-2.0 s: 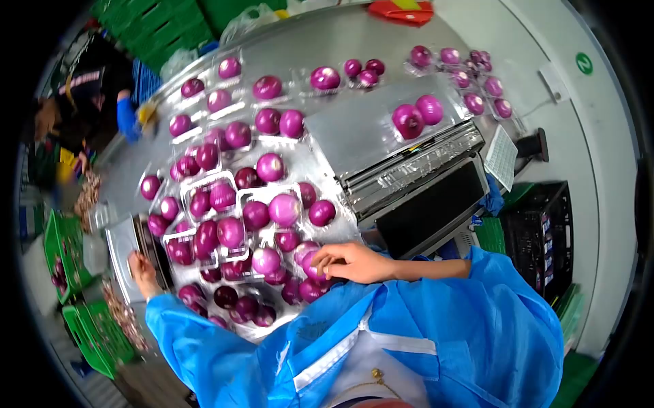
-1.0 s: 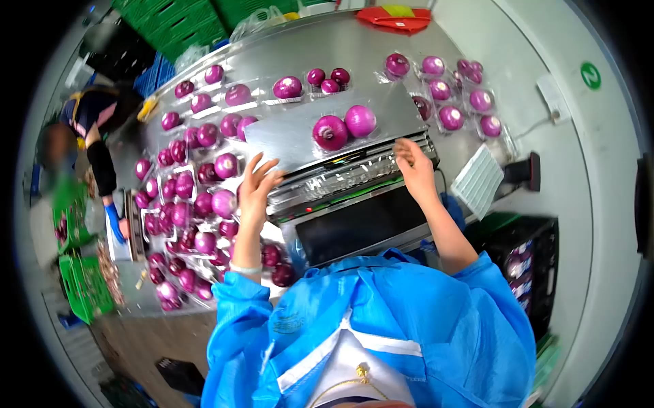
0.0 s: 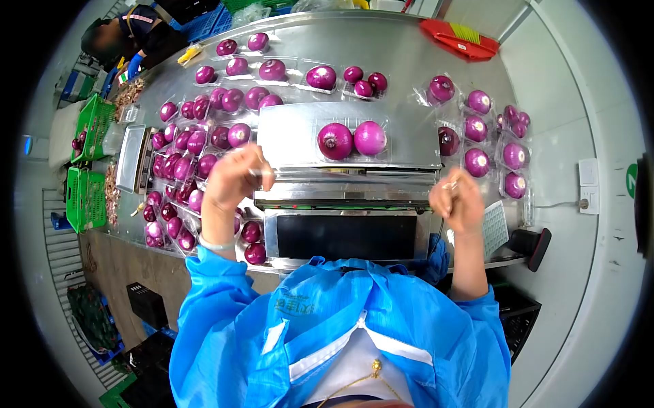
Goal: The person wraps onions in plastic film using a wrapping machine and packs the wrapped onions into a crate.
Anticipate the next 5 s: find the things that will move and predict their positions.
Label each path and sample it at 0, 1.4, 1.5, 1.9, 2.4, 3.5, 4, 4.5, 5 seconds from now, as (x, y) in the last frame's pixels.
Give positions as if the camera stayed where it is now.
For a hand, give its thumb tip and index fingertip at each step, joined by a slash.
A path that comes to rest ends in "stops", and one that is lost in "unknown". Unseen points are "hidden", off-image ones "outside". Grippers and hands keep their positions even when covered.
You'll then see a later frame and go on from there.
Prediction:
clear tray of two red onions: (352, 140) (352, 238) (352, 236) (356, 251) (368, 263) (500, 341) (495, 314) hidden hidden
left hand: (254, 150)/(258, 162) (327, 220)/(312, 229) (319, 221)/(308, 226) (299, 222)/(291, 220) (356, 238)/(362, 225) (462, 317)/(468, 310) (448, 301)/(448, 297) (223, 213)/(221, 204) (162, 176)/(164, 175)
right hand: (460, 179)/(451, 185) (378, 223)/(379, 230) (383, 229)/(385, 232) (410, 255)/(414, 252) (390, 271)/(389, 261) (512, 352)/(509, 339) (511, 321)/(508, 317) (496, 279)/(499, 268) (220, 209)/(219, 204)

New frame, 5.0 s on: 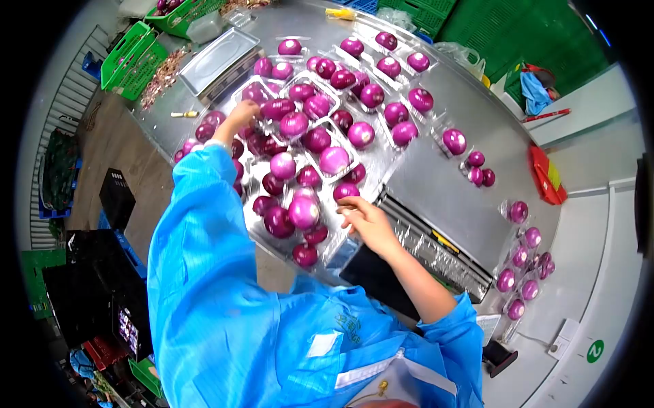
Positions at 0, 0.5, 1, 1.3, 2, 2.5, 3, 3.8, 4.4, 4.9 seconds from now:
clear tray of two red onions: (286, 116) (285, 121) (455, 205) (472, 225) (506, 243) (466, 224) (458, 271) (417, 297) (403, 314) (397, 335)
clear plastic wrapping film: (434, 255) (434, 255) (434, 255) (434, 255) (475, 257) (445, 237) (451, 254) (429, 251) stops
left hand: (258, 109)/(259, 110) (254, 116)/(261, 109) (428, 201)/(425, 195) (444, 226)/(439, 214) (474, 199)/(468, 207) (474, 200)/(464, 196) (463, 233)/(442, 251) (396, 275)/(394, 270) (391, 268)/(386, 263) (423, 310)/(422, 303)
right hand: (346, 213)/(341, 204) (331, 200)/(328, 192) (465, 236)/(471, 221) (487, 260)/(493, 247) (532, 287)/(526, 291) (490, 215)/(482, 220) (492, 264)/(470, 275) (445, 311)/(448, 310) (434, 347)/(437, 347) (409, 331)/(409, 327)

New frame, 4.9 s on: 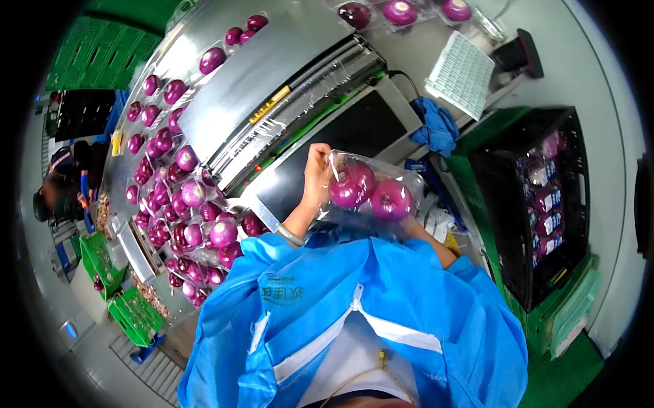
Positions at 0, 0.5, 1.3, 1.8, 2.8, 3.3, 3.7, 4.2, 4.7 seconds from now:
clear tray of two red onions: (371, 193) (429, 244) (524, 170) hidden hidden hidden hidden hidden hidden
clear tray of two red onions: (227, 244) (227, 244) (227, 244) (227, 244) (227, 243) (200, 156) (252, 75) stops
clear plastic wrapping film: (294, 118) (294, 118) (294, 118) (294, 118) (294, 118) (294, 118) (294, 118) (297, 116) (222, 49)
left hand: (337, 155)/(327, 153) (451, 205)/(473, 202) (488, 138)/(490, 136) (380, 123)/(376, 114) (219, 270)/(227, 260) (179, 186)/(184, 178) (217, 98)/(225, 98) (246, 142)/(242, 150) (145, 85)/(151, 81)
right hand: (376, 174)/(376, 169) (446, 175)/(439, 172) (546, 171)/(531, 165) (538, 178)/(546, 170) (224, 224)/(211, 220) (229, 133)/(206, 116) (299, 61)/(289, 45) (330, 73)/(340, 66) outside

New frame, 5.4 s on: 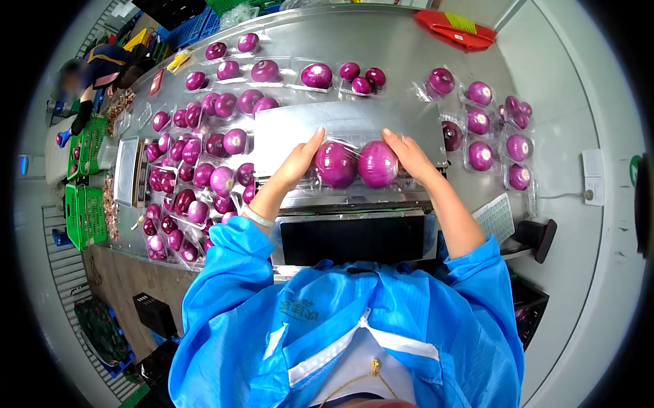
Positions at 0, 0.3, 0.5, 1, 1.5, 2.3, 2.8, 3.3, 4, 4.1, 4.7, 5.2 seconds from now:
clear tray of two red onions: (357, 164) (359, 242) (358, 238) (361, 258) (372, 278) (441, 355) (504, 342) (502, 335) stops
clear tray of two dark red onions: (257, 250) (257, 250) (257, 250) (257, 250) (257, 250) (257, 250) (257, 250) (257, 250) (257, 250) (256, 253) (235, 245) (341, 134)
clear plastic wrapping film: (357, 184) (353, 198) (352, 186) stops
left hand: (322, 135)/(328, 153) (330, 212)/(328, 219) (330, 221)/(318, 229) (303, 229)/(296, 228) (371, 249)/(377, 240) (456, 356)/(463, 348) (482, 327)/(485, 324) (453, 296)/(453, 294) (250, 268)/(248, 262) (250, 267)/(246, 262) (221, 262)/(211, 254) (307, 128)/(318, 116)
right hand: (386, 134)/(386, 155) (389, 217)/(388, 220) (393, 222)/(391, 225) (428, 258)/(432, 254) (392, 275)/(383, 270) (470, 353)/(467, 335) (508, 352)/(505, 345) (505, 342)/(505, 345) (314, 289)/(308, 282) (305, 292)/(301, 287) (306, 248)/(293, 232) (383, 146)/(382, 128)

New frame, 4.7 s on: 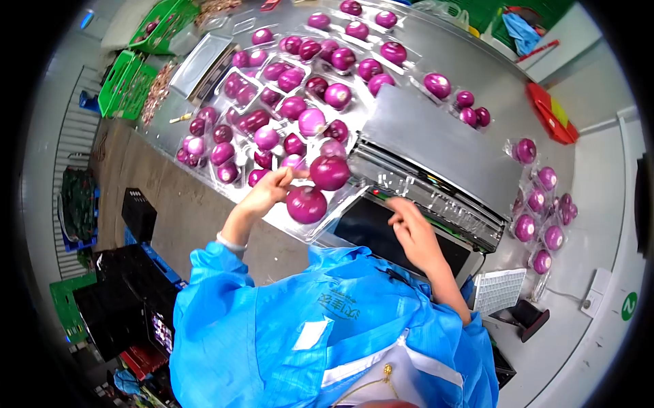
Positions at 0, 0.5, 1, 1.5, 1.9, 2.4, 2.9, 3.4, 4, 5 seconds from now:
clear tray of two dark red onions: (318, 189) (458, 148) (462, 158) (462, 158) (461, 155) (465, 169) (419, 250) (425, 261) (424, 294) outside
clear plastic wrapping film: (429, 197) (429, 197) (422, 202) (462, 196) (447, 173) (442, 184) (425, 197) (430, 196) stops
left hand: (286, 198)/(282, 185) (435, 126)/(450, 122) (374, 149)/(368, 146) (423, 125)/(415, 140) (445, 116)/(438, 116) (454, 142)/(436, 154) (411, 223)/(391, 225) (381, 213)/(378, 209) (427, 259)/(440, 250) (472, 384)/(473, 390)
right hand: (395, 227)/(390, 206) (483, 177)/(487, 163) (493, 224)/(501, 226) (539, 238)/(532, 238) (493, 146)/(490, 151) (492, 162)/(481, 166) (446, 242)/(443, 247) (457, 276)/(459, 275) (423, 289)/(420, 279) outside

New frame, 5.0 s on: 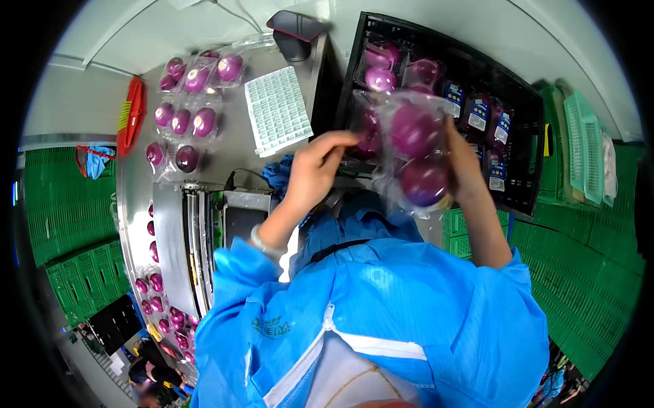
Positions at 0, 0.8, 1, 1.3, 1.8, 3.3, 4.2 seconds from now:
clear tray of two dark red onions: (417, 153) (400, 134) (361, 143) hidden hidden hidden hidden
clear tray of one pale and one dark onion: (234, 360) (234, 360) (234, 360) (234, 360) (234, 360) (172, 265) (153, 286)
clear plastic wrapping film: (201, 250) (201, 250) (201, 250) (201, 250) (201, 250) (201, 250) (193, 279)
left hand: (339, 150)/(352, 139) (381, 144)/(385, 121) (346, 173)/(343, 154) (217, 282)/(214, 274) (244, 359)/(247, 359) (164, 292)/(159, 292) (175, 326)/(183, 329)
right hand: (449, 115)/(426, 120) (428, 131)/(441, 118) (409, 153)/(414, 136) (394, 142)/(399, 129) (254, 278)/(247, 273) (168, 247)/(163, 243) (162, 241)/(168, 242)

